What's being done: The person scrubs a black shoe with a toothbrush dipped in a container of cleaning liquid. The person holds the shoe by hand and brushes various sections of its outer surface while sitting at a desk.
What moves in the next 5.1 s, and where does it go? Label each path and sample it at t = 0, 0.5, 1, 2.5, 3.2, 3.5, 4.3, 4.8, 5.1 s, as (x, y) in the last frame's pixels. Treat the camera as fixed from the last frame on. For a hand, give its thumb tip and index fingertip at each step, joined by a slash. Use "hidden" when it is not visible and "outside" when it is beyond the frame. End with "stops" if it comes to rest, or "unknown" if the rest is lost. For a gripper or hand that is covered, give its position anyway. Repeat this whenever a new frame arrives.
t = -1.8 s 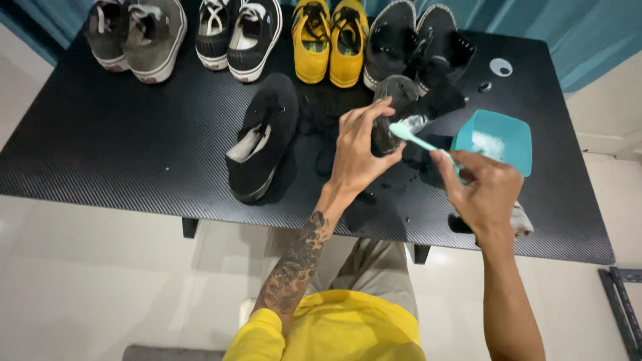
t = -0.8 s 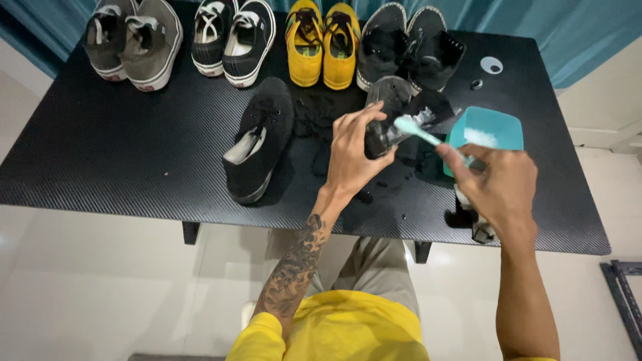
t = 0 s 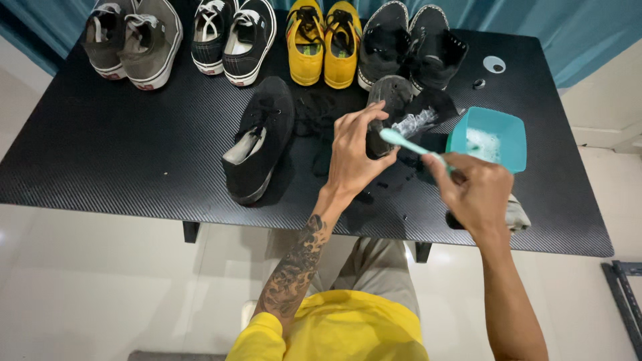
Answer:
mint green toothbrush: (416, 149) (421, 155) (410, 146) (431, 142) (504, 153) (499, 148) (508, 149) (431, 167) (429, 172)
unlaced wet black shoe: (391, 114) (391, 112) (394, 114) (387, 118) (386, 138) (388, 139) (402, 145) (390, 148) (390, 149)
left hand: (397, 146)/(386, 115) (398, 144)/(387, 114) (400, 150)/(385, 110) (388, 154)/(373, 128) (369, 165)/(372, 129) (384, 158)/(379, 153) (407, 160)/(394, 166) (395, 155)/(386, 167) (396, 158)/(391, 172)
right hand: (426, 159)/(435, 166) (430, 169)/(432, 173) (416, 155)/(414, 168) (434, 156)/(439, 168) (508, 157)/(518, 158) (497, 150)/(500, 150) (515, 164)/(514, 157) (443, 172)/(450, 170) (442, 175)/(448, 172)

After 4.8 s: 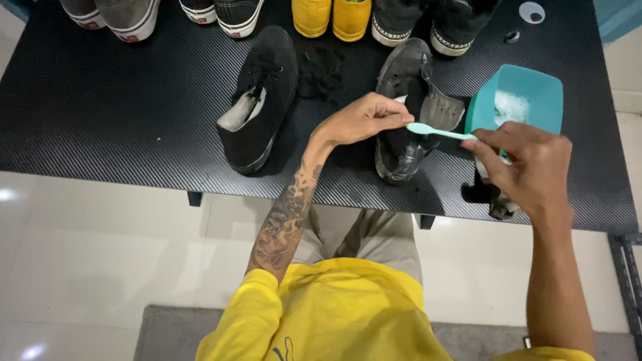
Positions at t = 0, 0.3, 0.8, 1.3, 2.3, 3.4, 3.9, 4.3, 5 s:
mint green toothbrush: (451, 134) (449, 140) (451, 143) (455, 138) (461, 136) (439, 150) (447, 145) (452, 142) (435, 151)
left hand: (412, 120)/(400, 134) (413, 124)/(406, 139) (415, 124)/(409, 140) (417, 124)/(404, 138) (415, 124)/(413, 138) (403, 109)/(406, 118) (405, 102)/(411, 110) (407, 106)/(413, 113) (412, 106)/(421, 121)
right hand: (466, 140)/(474, 138) (464, 144)/(470, 140) (469, 152)/(471, 146) (474, 149)/(481, 146) (484, 141)/(492, 134) (445, 162)/(445, 164) (457, 160)/(451, 162) (456, 163)/(456, 167) (449, 164)/(454, 177)

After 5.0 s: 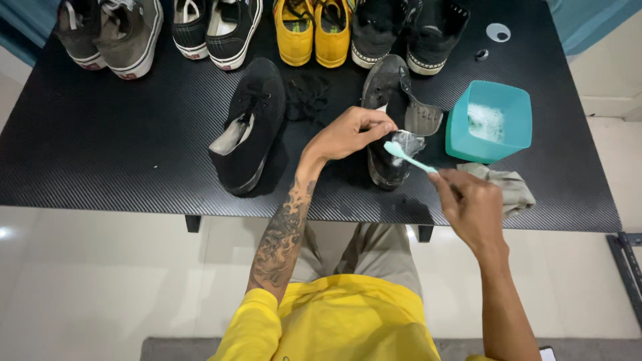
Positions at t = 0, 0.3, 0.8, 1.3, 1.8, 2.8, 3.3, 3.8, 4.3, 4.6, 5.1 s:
mint green toothbrush: (416, 163) (429, 153) (427, 153) (428, 159) (428, 174) (526, 131) (512, 128) (497, 137) (428, 151) (430, 150) (438, 143)
unlaced wet black shoe: (390, 122) (388, 123) (389, 122) (390, 123) (390, 123) (403, 124) (400, 124) (390, 123) stops
right hand: (430, 175)/(436, 186) (441, 169)/(445, 171) (440, 169)/(442, 172) (442, 175)/(446, 175) (445, 185)/(447, 183) (538, 138)/(545, 140) (529, 132)/(535, 131) (516, 152)/(512, 143) (444, 157)/(447, 152) (446, 157)/(450, 152) (457, 150)/(460, 146)

